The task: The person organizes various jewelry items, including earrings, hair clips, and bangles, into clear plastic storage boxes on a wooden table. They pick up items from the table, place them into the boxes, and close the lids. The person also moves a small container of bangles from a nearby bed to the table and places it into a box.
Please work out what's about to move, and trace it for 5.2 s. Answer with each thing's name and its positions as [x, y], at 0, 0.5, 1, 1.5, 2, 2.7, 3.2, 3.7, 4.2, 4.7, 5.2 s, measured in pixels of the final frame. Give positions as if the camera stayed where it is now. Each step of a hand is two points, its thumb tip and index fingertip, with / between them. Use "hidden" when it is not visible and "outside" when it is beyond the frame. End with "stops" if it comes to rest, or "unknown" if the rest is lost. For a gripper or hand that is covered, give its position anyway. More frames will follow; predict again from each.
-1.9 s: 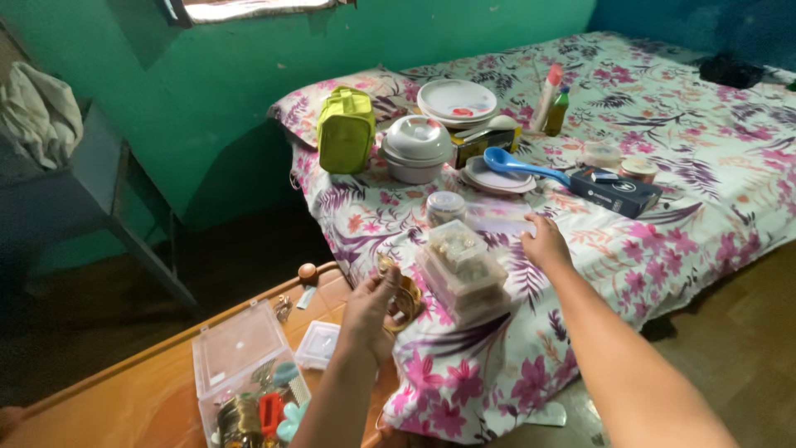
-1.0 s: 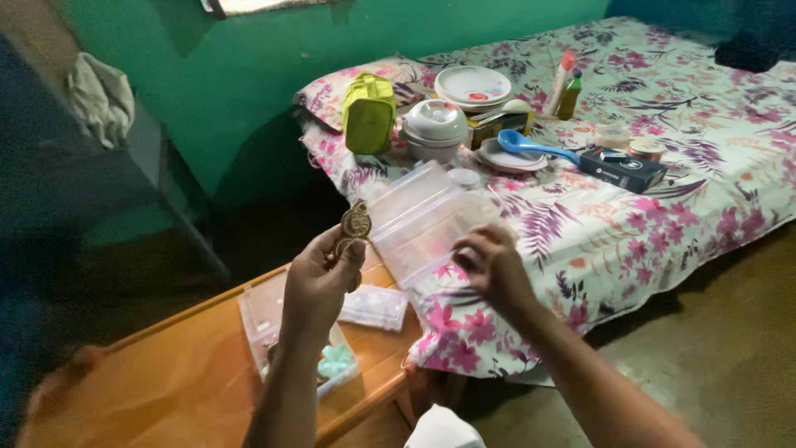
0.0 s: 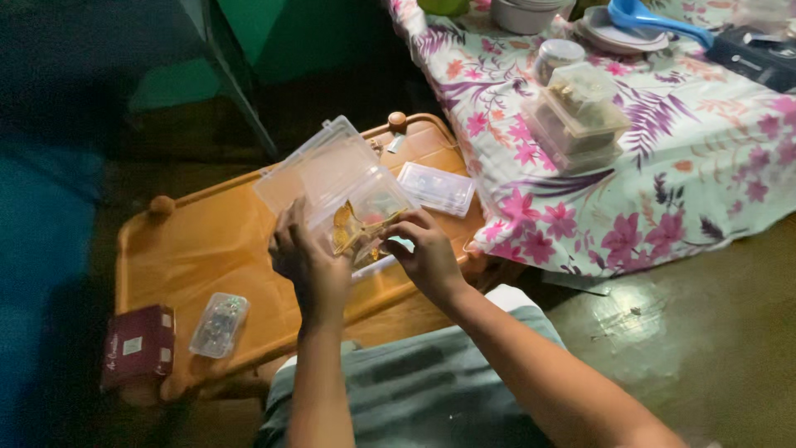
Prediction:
bunch of gold earrings: [352, 229] [359, 239] [365, 252] [357, 254] [355, 251] [348, 255] [351, 235] [346, 237] [347, 237] [348, 223] [346, 220]
clear rectangular plastic box: [363, 221] [361, 234] [369, 246] [374, 252] [376, 249] [375, 241] [364, 233] [360, 229] [363, 230] [367, 216] [364, 214]
left hand: [368, 236]/[299, 200] [350, 246]/[340, 232] [345, 247]/[344, 235] [352, 262]/[348, 238] [352, 260]/[345, 229] [318, 254]/[332, 213] [342, 248]/[328, 220] [335, 246]/[320, 222] [319, 237]/[320, 224] [358, 248]/[316, 206] [343, 241]/[311, 209]
right hand: [383, 244]/[384, 234] [384, 250]/[383, 238] [391, 250]/[397, 213] [405, 222]/[408, 210] [421, 205]/[404, 215] [415, 218]/[406, 205] [406, 223]/[405, 203] [412, 218]/[411, 213] [411, 224]/[408, 208] [414, 218]/[414, 199] [418, 209]/[412, 195]

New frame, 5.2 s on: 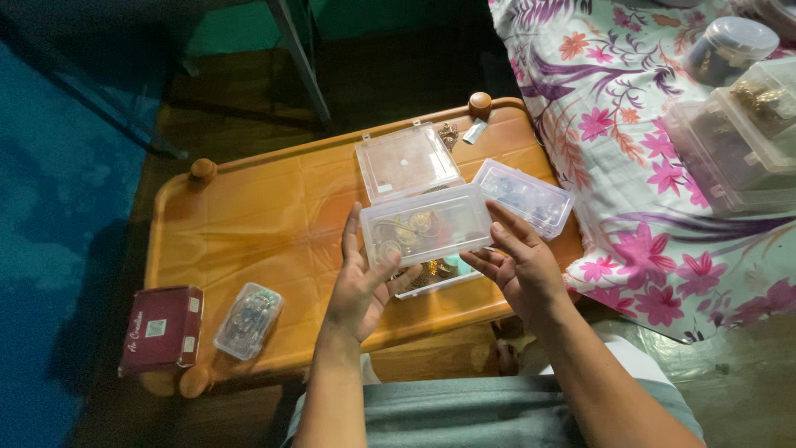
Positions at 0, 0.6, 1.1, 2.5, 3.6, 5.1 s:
bunch of gold earrings: [402, 233] [405, 234] [407, 230] [405, 219] [308, 251] [308, 251]
clear rectangular plastic box: [427, 228] [426, 228] [431, 224] [422, 217] [311, 239] [311, 239]
large clear box of bangles and hair clips: [425, 251] [425, 251] [425, 251] [425, 251] [418, 236] [396, 247]
lilac plastic box of silver jewelry: [524, 198] [524, 198] [524, 198] [524, 198] [524, 198] [501, 196]
left hand: [395, 259]/[357, 209] [392, 253]/[357, 207] [400, 257]/[394, 224] [378, 244]/[381, 226] [372, 256]/[377, 242] [346, 239]/[349, 244]
right hand: [495, 228]/[487, 206] [496, 227]/[485, 205] [479, 243]/[479, 221] [483, 233]/[476, 211] [471, 256]/[469, 246] [522, 244]/[536, 190]

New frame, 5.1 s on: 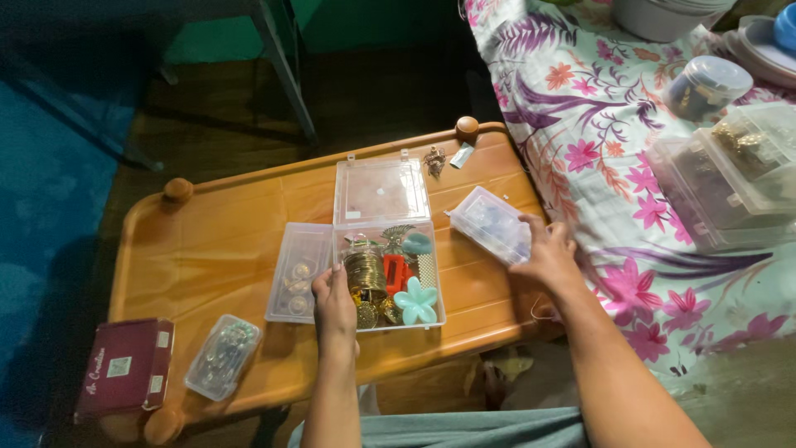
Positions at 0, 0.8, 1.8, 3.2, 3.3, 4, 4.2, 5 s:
lilac plastic box of silver jewelry: [495, 227] [410, 251] [392, 230] [409, 226] [429, 217] [422, 209] [426, 205] [433, 200]
left hand: [336, 267]/[339, 270] [358, 255]/[351, 235] [352, 264]/[341, 240] [372, 270]/[370, 242] [308, 254]/[303, 226] [181, 295]/[180, 280] [171, 301]/[168, 288] [189, 251]/[178, 236]
right hand: [513, 272]/[527, 218] [442, 296]/[425, 243] [438, 266]/[432, 237] [466, 224]/[471, 194] [476, 219]/[482, 190] [469, 214]/[476, 193] [474, 210]/[480, 190] [476, 207]/[481, 187]

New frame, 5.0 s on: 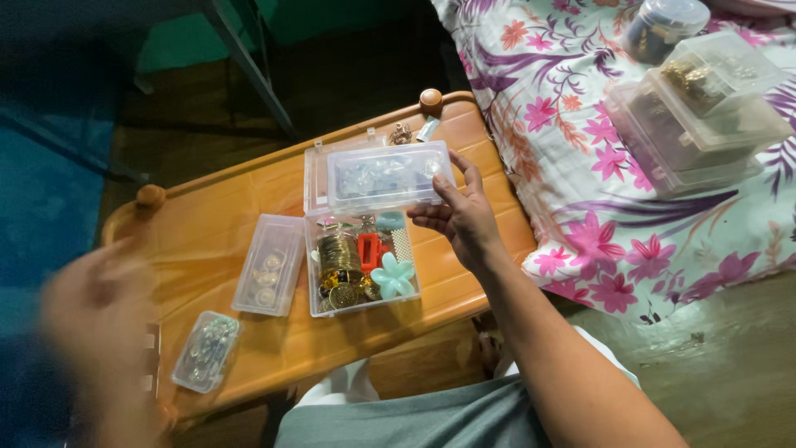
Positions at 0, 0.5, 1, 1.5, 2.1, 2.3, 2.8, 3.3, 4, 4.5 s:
large clear box of bangles and hair clips: [363, 260] [363, 260] [363, 260] [363, 260] [363, 260] [363, 260] [363, 260] [363, 260] [375, 251] [372, 243]
lilac plastic box of silver jewelry: [391, 177] [387, 182] [383, 183] [379, 184] [389, 182] [386, 185] [485, 167] [484, 181] stops
left hand: [145, 260]/[130, 247] [330, 212]/[328, 199] [327, 208]/[323, 188] [328, 209]/[320, 192] [350, 217]/[340, 187] [337, 226]/[337, 193] [315, 219]/[305, 203] [296, 205]/[319, 207] [288, 212]/[309, 210] [342, 245]/[338, 240]
right hand: [439, 178]/[446, 156] [438, 181]/[448, 153] [439, 185]/[443, 162] [436, 185]/[437, 159] [444, 186]/[442, 161] [437, 193]/[435, 165] [500, 192]/[524, 173] [435, 232]/[445, 212] [421, 238]/[419, 223] [408, 246]/[421, 235]

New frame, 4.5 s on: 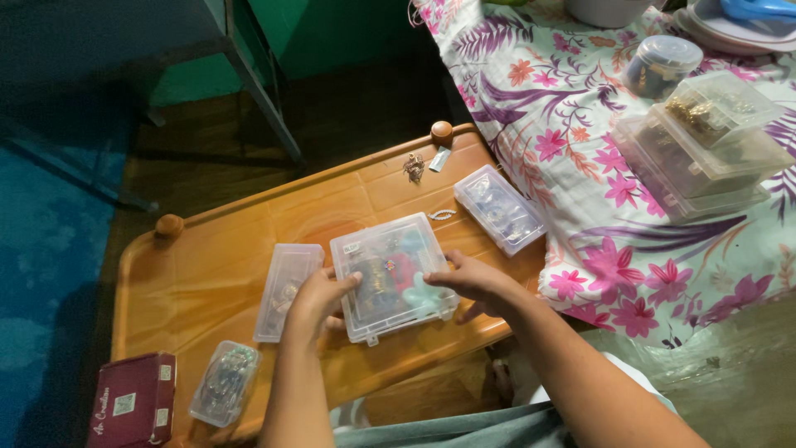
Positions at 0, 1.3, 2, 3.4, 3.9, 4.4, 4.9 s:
large clear box of bangles and hair clips: [393, 276] [396, 229] [397, 227] [397, 226] stops
left hand: [359, 275]/[354, 269] [371, 269]/[347, 237] [361, 267]/[349, 247] [372, 279]/[376, 254] [382, 280]/[373, 257] [377, 280]/[373, 256] [326, 271]/[314, 248]
right hand: [427, 275]/[437, 262] [443, 239]/[448, 223] [445, 238]/[446, 224] [448, 243]/[448, 228] [442, 260]/[436, 239] [438, 262]/[440, 238] [453, 233]/[460, 224]

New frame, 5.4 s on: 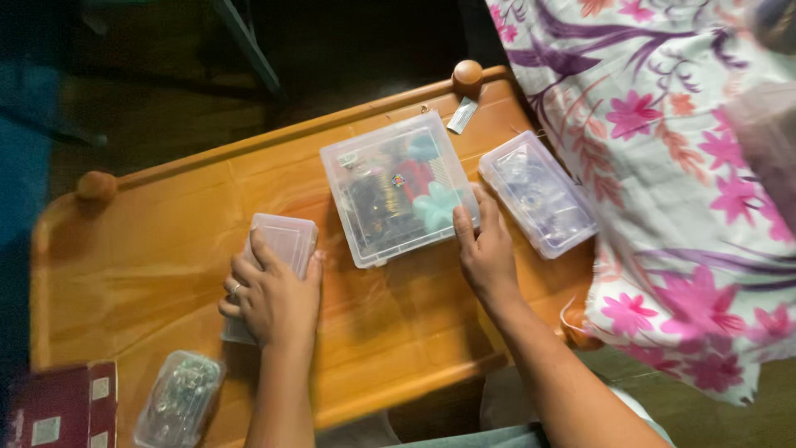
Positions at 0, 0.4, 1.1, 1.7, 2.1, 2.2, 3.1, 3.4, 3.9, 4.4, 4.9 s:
bunch of gold earrings: hidden hidden [250, 262] [259, 268] [259, 268] [259, 268] [294, 237] [280, 235] stops
clear rectangular plastic box: [270, 276] [286, 259] [269, 250] [271, 258] [271, 258] [271, 258] [294, 230] stops
large clear box of bangles and hair clips: [399, 188] [394, 195] [394, 194] [397, 201] [395, 199] [394, 200] [418, 180] [424, 177] stops
maroon cardboard box: [60, 411] [60, 411] [60, 411] [60, 411] [60, 411] [60, 411] [60, 411] [60, 411] [138, 324] [215, 268] [212, 261]
small clear box of beaded jewelry: [179, 399] [179, 399] [179, 399] [179, 399] [179, 399] [179, 399] [179, 399] [179, 399] [179, 399] [179, 399] [151, 365]
left hand: [321, 258]/[252, 231] [330, 260]/[280, 216] [327, 260]/[317, 212] [375, 243]/[340, 207] [372, 241]/[340, 204] [372, 241]/[340, 204] [296, 258]/[292, 229] [121, 308]/[55, 306] [186, 319]/[109, 300] [236, 310]/[153, 282] [201, 314]/[145, 329]
right hand: [461, 211]/[472, 188] [458, 205]/[467, 188] [458, 205]/[467, 190] [458, 210]/[468, 182] [457, 212]/[467, 182] [458, 212]/[468, 182] [456, 226]/[470, 190] [451, 231]/[472, 193] [442, 234]/[465, 196] stops

